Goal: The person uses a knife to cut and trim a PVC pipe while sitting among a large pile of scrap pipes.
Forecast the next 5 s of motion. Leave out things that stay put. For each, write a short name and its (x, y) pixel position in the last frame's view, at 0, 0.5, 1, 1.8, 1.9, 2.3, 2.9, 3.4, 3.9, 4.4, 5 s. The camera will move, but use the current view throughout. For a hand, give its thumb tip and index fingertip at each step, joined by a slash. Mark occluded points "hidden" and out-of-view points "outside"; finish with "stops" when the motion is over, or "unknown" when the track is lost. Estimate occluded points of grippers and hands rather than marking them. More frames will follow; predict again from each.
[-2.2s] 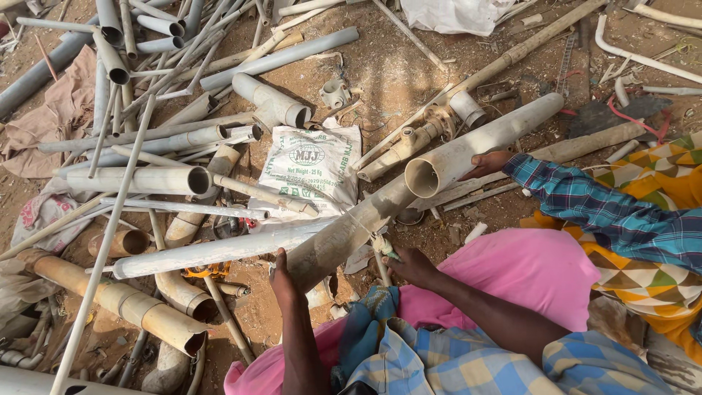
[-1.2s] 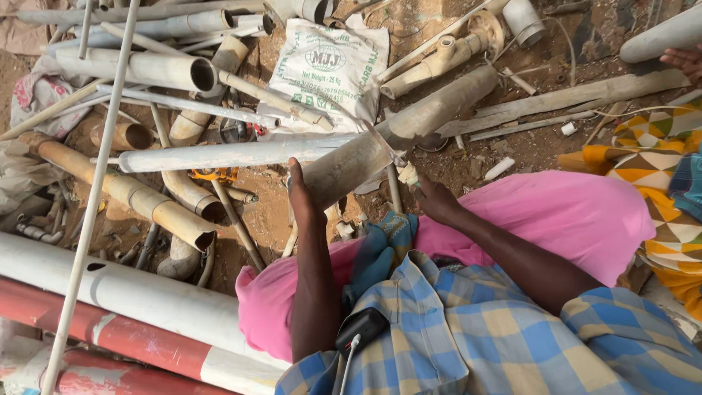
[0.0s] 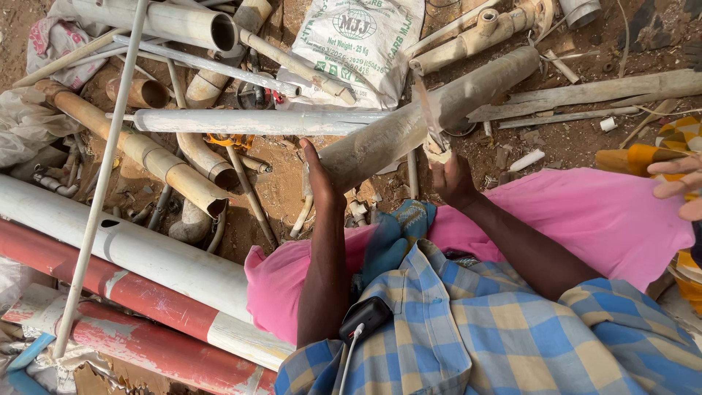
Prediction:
dirty gray PVC pipe: (430, 115) (432, 117) (431, 120) (433, 119) (432, 119) (427, 115) (436, 123) (430, 123) (424, 130) (443, 72) (435, 126)
knife with cloth-wrapped handle: (431, 126) (453, 133) (434, 123) (414, 149) (393, 155) (431, 118) (396, 155) (415, 147) (438, 142) (452, 90) (406, 164)
left hand: (303, 146)/(317, 152) (305, 145)/(320, 153) (304, 150)/(320, 154) (303, 133)/(355, 129) (304, 132)/(361, 131) (304, 132)/(362, 131) (319, 126)/(342, 155) (311, 134)/(342, 163) (298, 143)/(328, 154) (305, 115)/(334, 122) (345, 166)/(348, 161)
right hand: (434, 164)/(437, 147) (441, 158)/(447, 143) (439, 171)/(440, 161) (429, 172)/(423, 185) (422, 188)/(412, 193) (452, 164)/(446, 188) (426, 167)/(431, 190) (430, 165)/(438, 189) (441, 162)/(446, 187) (456, 122)/(457, 139) (424, 173)/(421, 180)

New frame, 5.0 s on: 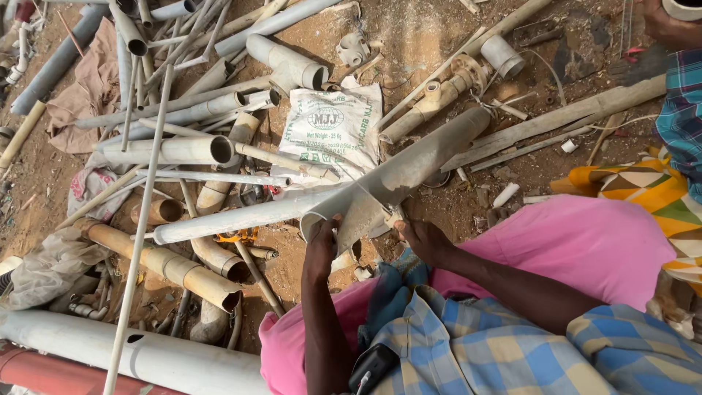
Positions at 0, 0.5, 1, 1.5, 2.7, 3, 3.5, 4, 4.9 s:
dirty gray PVC pipe: (404, 172) (391, 173) (393, 163) (403, 153) (378, 185) (397, 175) (372, 183) (404, 165) (412, 159)
knife with cloth-wrapped handle: (386, 211) (378, 213) (377, 207) (371, 211) (370, 202) (385, 191) (397, 186) (430, 174) (456, 161)
left hand: (330, 225)/(333, 219) (288, 216)/(302, 215) (298, 231)/(316, 215) (290, 218)/(308, 203) (298, 211)/(316, 202) (320, 192)/(342, 189) (329, 202)/(343, 218) (294, 205)/(304, 208) (303, 216)/(319, 225)
right hand: (404, 216)/(404, 223) (400, 225)/(405, 230) (398, 208)/(400, 213) (393, 216)/(398, 220) (389, 221)/(405, 239) (405, 204)/(420, 229) (413, 205)/(421, 230) (427, 196)/(429, 216) (441, 168)/(441, 188)

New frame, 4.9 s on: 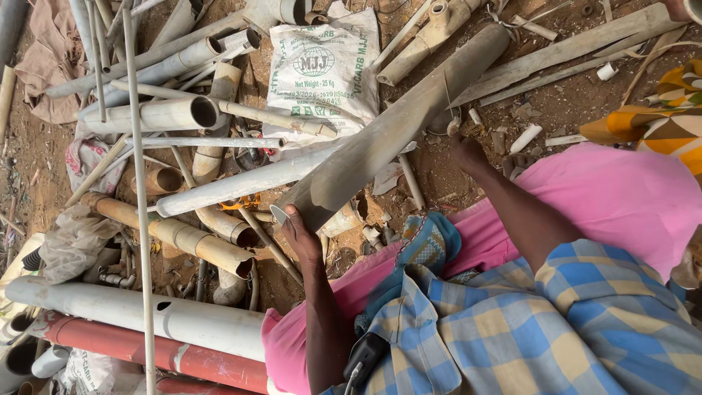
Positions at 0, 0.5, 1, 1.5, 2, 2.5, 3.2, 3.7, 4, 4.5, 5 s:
dirty gray PVC pipe: (397, 126) (385, 136) (375, 149) (371, 143) (368, 154) (363, 156) (377, 133) (393, 118) (390, 122) (387, 126) (379, 139)
knife with cloth-wrapped handle: (452, 115) (426, 121) (400, 141) (374, 159) (346, 181) (345, 188) (393, 145) (395, 142) (403, 133) (401, 139) (407, 139)
left hand: (287, 206)/(308, 209) (259, 215)/(273, 211) (263, 222)/(271, 206) (256, 228)/(300, 194) (259, 221)/(310, 187) (260, 221)/(308, 187) (302, 191)/(308, 199) (285, 197)/(310, 199) (275, 209)/(285, 206) (275, 214)/(284, 207) (277, 212)/(289, 198)
right hand: (435, 126)/(439, 146) (420, 143)/(428, 158) (403, 159)/(410, 175) (385, 174)/(400, 184) (364, 197)/(383, 212) (361, 203)/(380, 215) (410, 166)/(421, 185) (404, 165)/(415, 177) (410, 155)/(425, 171) (404, 155)/(416, 166) (409, 157)/(425, 177)

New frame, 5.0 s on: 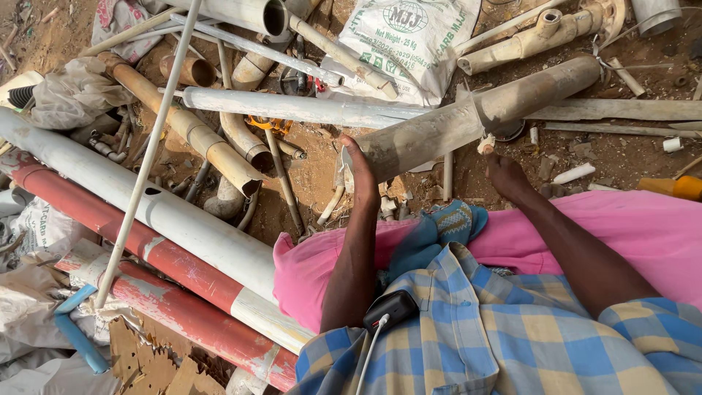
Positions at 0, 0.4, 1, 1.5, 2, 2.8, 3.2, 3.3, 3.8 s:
dirty gray PVC pipe: (474, 115) (473, 123) (475, 124) (464, 123) (461, 128) (479, 121) (480, 120) (483, 118) (470, 126)
knife with cloth-wrapped handle: (484, 132) (405, 158) (484, 144) (468, 144) (474, 149) (406, 171) (392, 169) (392, 165) (390, 176)
left hand: (344, 139)/(346, 135) (346, 140)/(372, 133) (345, 138)/(373, 138) (330, 132)/(380, 132) (328, 128)/(371, 147) (332, 132)/(383, 133) (342, 147)/(343, 141) (340, 146)/(341, 142) (333, 147)/(332, 146)
right hand: (478, 149)/(480, 176) (420, 181)/(427, 189) (469, 163)/(479, 191) (461, 166)/(470, 189) (469, 170)/(472, 192) (435, 196)/(439, 191) (419, 193)/(428, 207) (416, 193)/(423, 199) (410, 194)/(409, 187)

